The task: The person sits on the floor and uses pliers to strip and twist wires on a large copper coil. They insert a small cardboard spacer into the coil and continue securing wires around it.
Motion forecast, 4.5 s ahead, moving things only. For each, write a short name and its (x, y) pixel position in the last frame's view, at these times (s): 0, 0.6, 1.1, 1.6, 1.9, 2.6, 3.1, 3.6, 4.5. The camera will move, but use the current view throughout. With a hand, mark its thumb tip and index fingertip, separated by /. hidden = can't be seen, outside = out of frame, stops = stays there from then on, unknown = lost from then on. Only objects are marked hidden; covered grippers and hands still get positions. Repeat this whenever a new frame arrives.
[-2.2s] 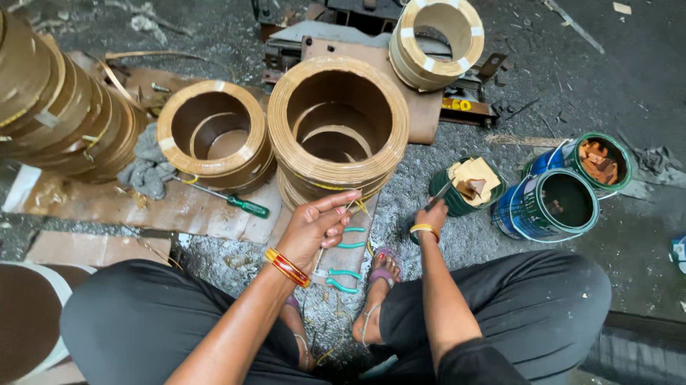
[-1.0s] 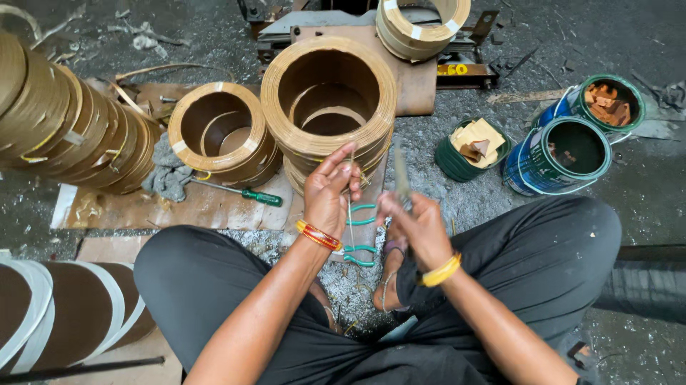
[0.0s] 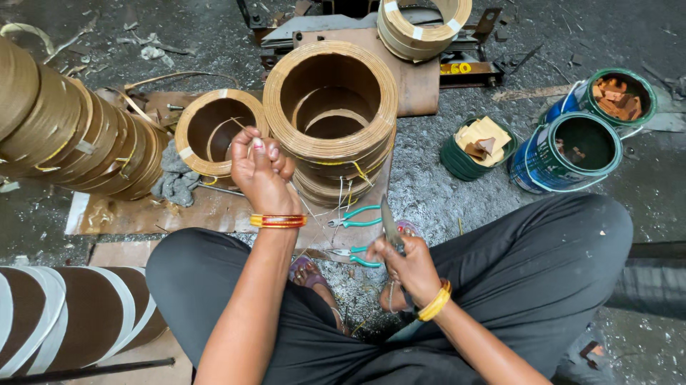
steel knife: (392, 233) (396, 207) (440, 207) (409, 199) (397, 196) (395, 204) (412, 182) (425, 165) (431, 188)
short thin wire piece: (242, 127) (280, 140) (392, 210) (378, 208) (375, 209) (374, 202) (379, 196) (334, 186) (355, 188)
left hand: (256, 136)/(255, 134) (283, 140)/(279, 133) (379, 216)/(392, 203) (378, 216)/(394, 196) (378, 212)/(390, 194) (376, 207)/(389, 186) (374, 212)/(389, 182) (332, 184)/(339, 174) (349, 189)/(350, 186)
right hand: (368, 248)/(365, 255) (367, 232)/(369, 228) (408, 214)/(409, 204) (411, 213)/(406, 206) (406, 210)/(407, 207) (424, 195)/(420, 183) (435, 192)/(431, 181) (421, 173)/(429, 155) (368, 183)/(364, 195)

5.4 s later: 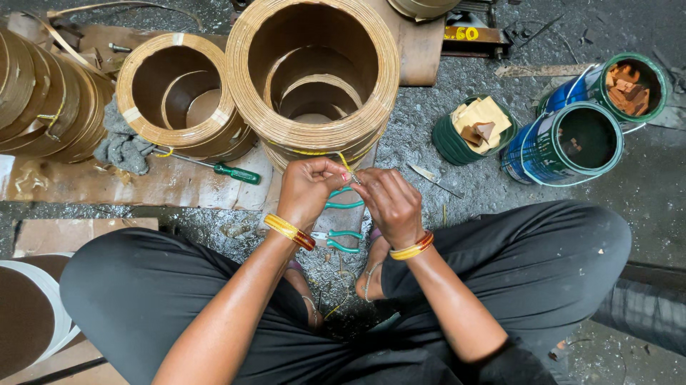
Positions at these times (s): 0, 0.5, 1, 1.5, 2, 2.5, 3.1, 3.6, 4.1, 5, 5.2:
right hand: (356, 184)/(363, 175) (355, 180)/(358, 171) (356, 181)/(354, 186) (354, 187)/(360, 178) (357, 181)/(354, 188) (361, 180)/(362, 177) (352, 185)/(358, 183) (365, 181)/(361, 177) (353, 180)/(361, 181) (359, 217)/(368, 215) (355, 214)/(349, 195)

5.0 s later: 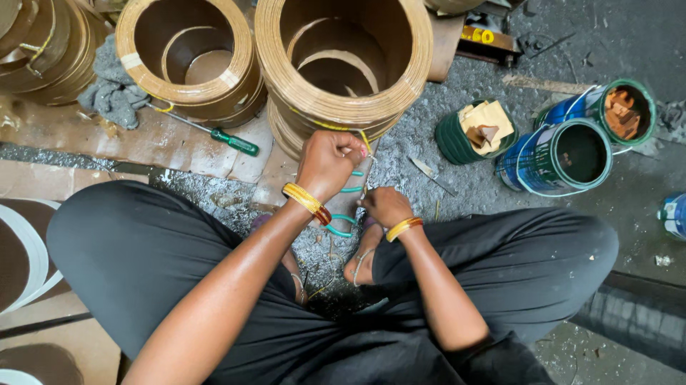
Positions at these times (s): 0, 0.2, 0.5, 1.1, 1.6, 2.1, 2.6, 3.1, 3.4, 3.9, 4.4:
teal-handled long-nose pliers: (339, 224) (339, 224) (338, 225) (407, 194) (395, 199) (390, 222) (405, 210) (388, 202) (386, 203) (372, 213) (378, 211)
right hand: (360, 201)/(368, 200) (354, 198)/(350, 179) (332, 221)/(332, 205) (397, 209)/(400, 196) (390, 204)/(393, 187) (388, 211)/(382, 229) (407, 220)/(406, 201) (405, 215)/(406, 185) (401, 217)/(402, 186) (376, 216)/(369, 214) (378, 220)/(367, 213)

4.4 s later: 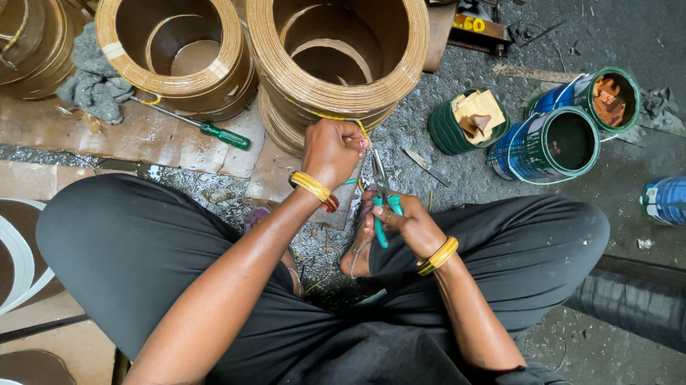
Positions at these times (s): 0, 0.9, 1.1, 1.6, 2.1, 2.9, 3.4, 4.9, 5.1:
teal-handled long-nose pliers: (384, 192) (382, 195) (384, 198) (396, 198) (395, 179) (395, 180) (389, 186) (390, 196) (407, 184)
right hand: (374, 209)/(363, 203) (373, 209)/(358, 207) (382, 207)/(363, 215) (395, 211)/(389, 200) (411, 200)/(415, 167) (408, 205)/(417, 164) (386, 198)/(394, 181) (388, 214)/(381, 198) (416, 206)/(414, 176)

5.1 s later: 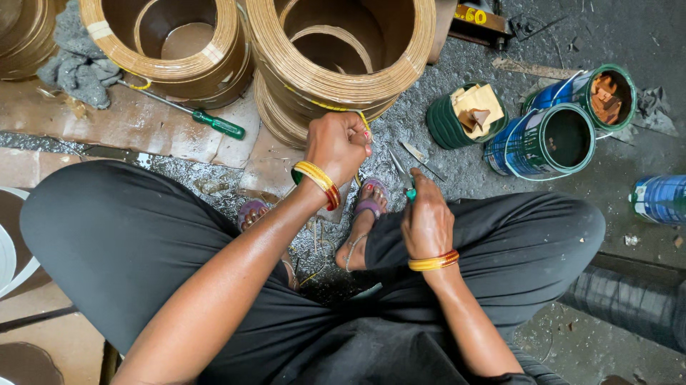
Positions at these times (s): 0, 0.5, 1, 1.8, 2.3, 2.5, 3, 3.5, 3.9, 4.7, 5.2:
teal-handled long-nose pliers: (405, 180) (389, 178) (384, 189) (371, 162) (370, 162) (369, 161) (370, 165) (369, 166) (357, 210) (344, 201) (344, 201)
right hand: (414, 202)/(412, 171) (404, 202)/(407, 167) (376, 201)/(373, 200) (372, 178)/(347, 177) (372, 173)/(347, 175) (375, 172)/(351, 182) (368, 177)/(340, 168) (370, 179)/(353, 187) (357, 221)/(355, 229) (363, 170)/(369, 145) (369, 135)/(357, 136)

